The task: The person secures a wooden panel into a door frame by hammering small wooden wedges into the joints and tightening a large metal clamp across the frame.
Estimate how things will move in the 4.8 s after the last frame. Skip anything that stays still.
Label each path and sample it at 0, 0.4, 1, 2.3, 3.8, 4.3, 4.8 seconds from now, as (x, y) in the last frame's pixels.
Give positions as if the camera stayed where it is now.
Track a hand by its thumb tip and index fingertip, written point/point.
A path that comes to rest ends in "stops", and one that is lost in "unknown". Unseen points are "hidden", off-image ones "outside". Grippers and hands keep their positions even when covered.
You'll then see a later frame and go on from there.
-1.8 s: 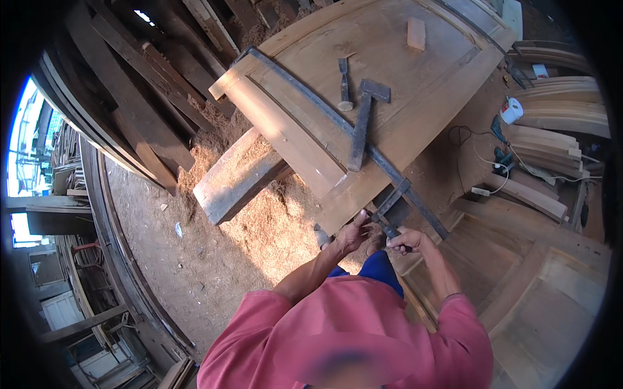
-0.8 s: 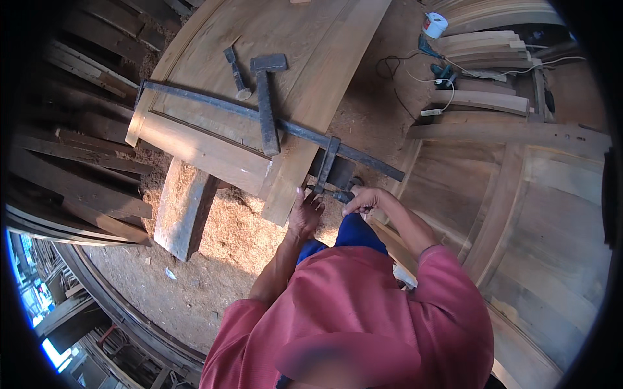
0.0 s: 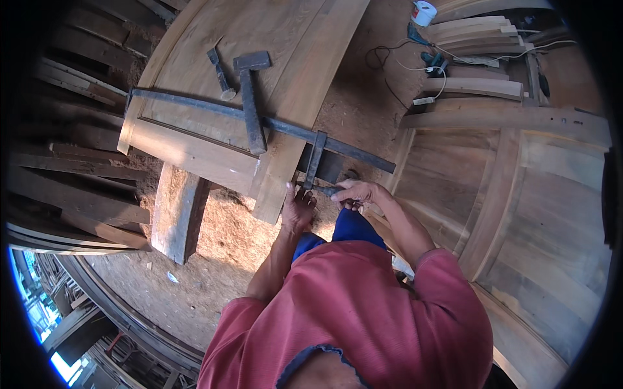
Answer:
long metal bar clamp with screw handle: (265, 121) (267, 119) (267, 122) (214, 145) (204, 165) (248, 155) (347, 200)
small flat pale wooden pad: hidden hidden (293, 179) (251, 210) (159, 133) (156, 117) (231, 70)
left hand: (285, 184)/(298, 181) (290, 183)/(300, 183) (291, 181)/(307, 178) (257, 215)/(262, 205) (149, 139)/(166, 126) (152, 107)/(167, 102) (240, 56)/(260, 61)
right hand: (333, 199)/(335, 201) (337, 202)/(340, 186) (338, 210)/(342, 195) (291, 190)/(294, 195) (231, 218)/(228, 197) (267, 218)/(273, 191) (381, 295)/(394, 271)

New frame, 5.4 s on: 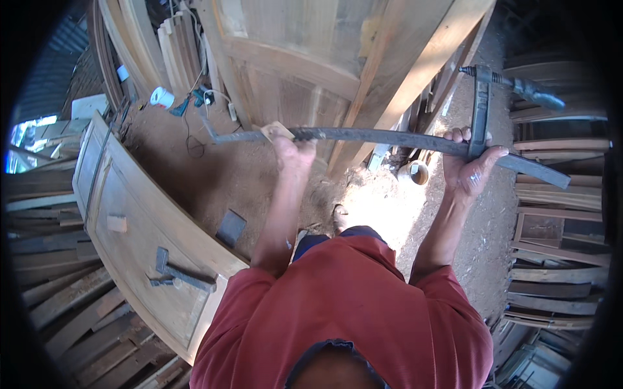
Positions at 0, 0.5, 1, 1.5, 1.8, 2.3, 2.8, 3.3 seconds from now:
long metal bar clamp with screw handle: (380, 136) (434, 172) (442, 135) (430, 113) (418, 111) (424, 108) (422, 107) hidden
small flat pale wooden pad: (276, 131) (366, 176) (308, 209) (326, 218) (340, 206) (364, 203) (345, 198) hidden
left hand: (267, 131)/(284, 122) (367, 179)/(376, 184) (311, 208)/(312, 211) (328, 215)/(330, 219) (345, 206)/(344, 210) (368, 204)/(366, 202) (355, 198)/(343, 197) (304, 215)/(305, 218)
right hand: (503, 152)/(484, 136) (494, 141)/(474, 138) (443, 117)/(434, 120) (423, 104)/(422, 108) (412, 98)/(421, 95) (424, 96)/(431, 89) (437, 134)/(440, 132) (392, 174)/(393, 174)

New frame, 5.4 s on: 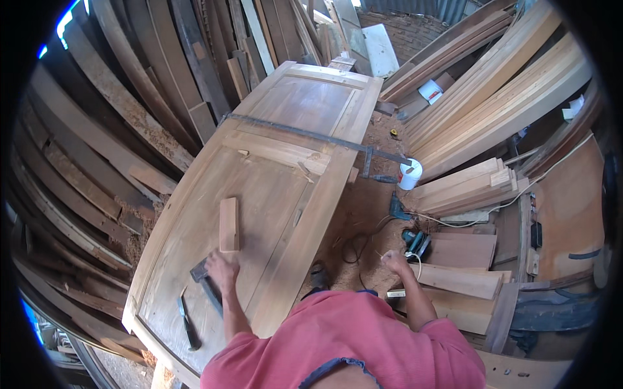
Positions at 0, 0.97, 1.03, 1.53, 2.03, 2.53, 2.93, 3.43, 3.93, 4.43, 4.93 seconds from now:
long metal bar clamp with screw handle: (316, 137) (320, 132) (321, 129) (320, 128) (313, 129) (314, 130) (309, 131) (311, 128) (309, 131) stops
small flat pale wooden pad: (229, 257) (310, 169) (312, 166) (308, 162) stops
left hand: (235, 257)/(215, 251) (300, 213)/(280, 212) (301, 210)/(281, 211) (305, 205)/(284, 206) stops
right hand: (382, 258)/(383, 261) (375, 195)/(378, 199) (373, 196)/(377, 198) (375, 196)/(378, 196) (372, 196)/(376, 198) (371, 194)/(373, 192) (371, 201)/(374, 202) (372, 197)/(375, 198) (368, 197)/(374, 197) (370, 195)/(374, 193) (369, 195)/(375, 192)

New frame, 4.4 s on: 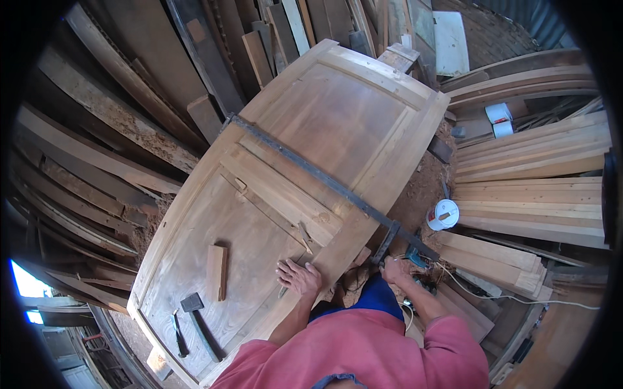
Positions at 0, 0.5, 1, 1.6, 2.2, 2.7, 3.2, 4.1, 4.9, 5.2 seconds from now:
long metal bar clamp with screw handle: (331, 183) (330, 179) (336, 181) (333, 178) (329, 175) (337, 179) (338, 180) (314, 180) (309, 166) (321, 144)
thin wooden wedge: (304, 232) (304, 232) (304, 232) (294, 229) (228, 245) stops
right hand: (383, 270)/(390, 266) (383, 269)/(392, 264) (384, 269)/(393, 267) (385, 267)/(393, 263) (385, 269)/(391, 268) (386, 267)/(391, 261) (394, 268)/(391, 256) (382, 235)/(386, 233) (394, 226)/(398, 225) (407, 209)/(411, 209)

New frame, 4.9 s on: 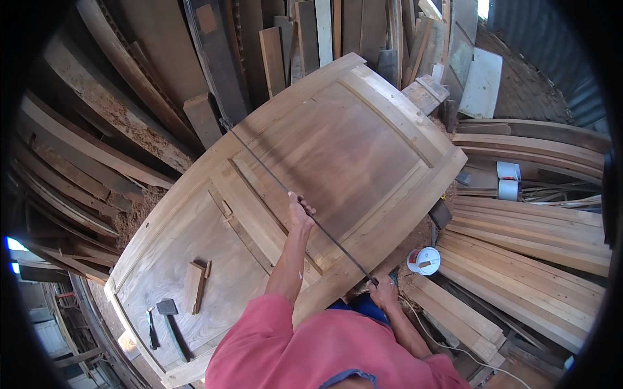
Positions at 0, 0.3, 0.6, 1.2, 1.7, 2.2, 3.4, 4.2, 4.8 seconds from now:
long metal bar clamp with screw handle: (300, 204) (317, 185) (345, 177) (409, 158) (415, 133) (407, 121) (409, 117) (417, 115) (418, 126)
left hand: (289, 192)/(301, 198) (305, 175)/(317, 179) (338, 164)/(345, 171) (395, 147)/(396, 150) (402, 124)/(402, 128) (404, 116)/(402, 116) (414, 119)/(407, 121) (421, 117)/(416, 121) (404, 133)/(395, 118)
right hand: (369, 284)/(374, 283) (386, 270)/(391, 269) (402, 265)/(404, 264) (468, 229)/(468, 234) (471, 197)/(473, 206) (461, 173)/(464, 183) (463, 173)/(466, 180) (467, 171)/(470, 175) (466, 172)/(469, 174)

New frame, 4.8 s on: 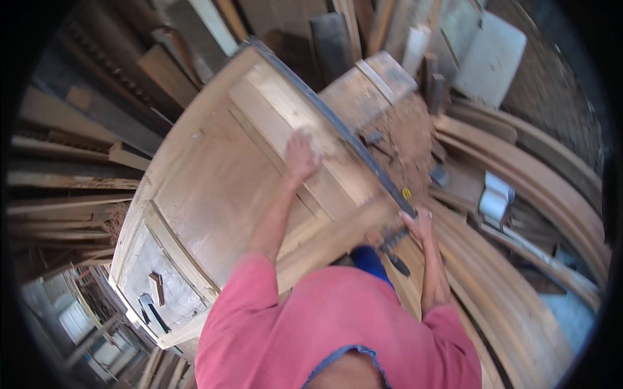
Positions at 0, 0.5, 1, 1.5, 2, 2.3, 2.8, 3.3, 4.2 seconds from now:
long metal bar clamp with screw handle: (349, 136) (350, 142) (349, 138) (346, 135) (347, 132) (346, 132) (348, 132) (337, 140) (316, 227)
left hand: (319, 153)/(308, 132) (366, 170)/(369, 159) (368, 171)/(372, 159) (370, 176)/(368, 162) (372, 176)/(372, 161) (372, 177)/(372, 161) (375, 176)/(374, 159) (371, 185)/(366, 169) (324, 232)/(313, 229)
right hand: (402, 214)/(411, 212) (399, 214)/(409, 213) (402, 211)/(412, 212) (399, 213)/(408, 212) (400, 213)/(411, 208) (406, 219)/(423, 212) (404, 212)/(414, 209) (411, 214)/(417, 211) (367, 198)/(372, 173)

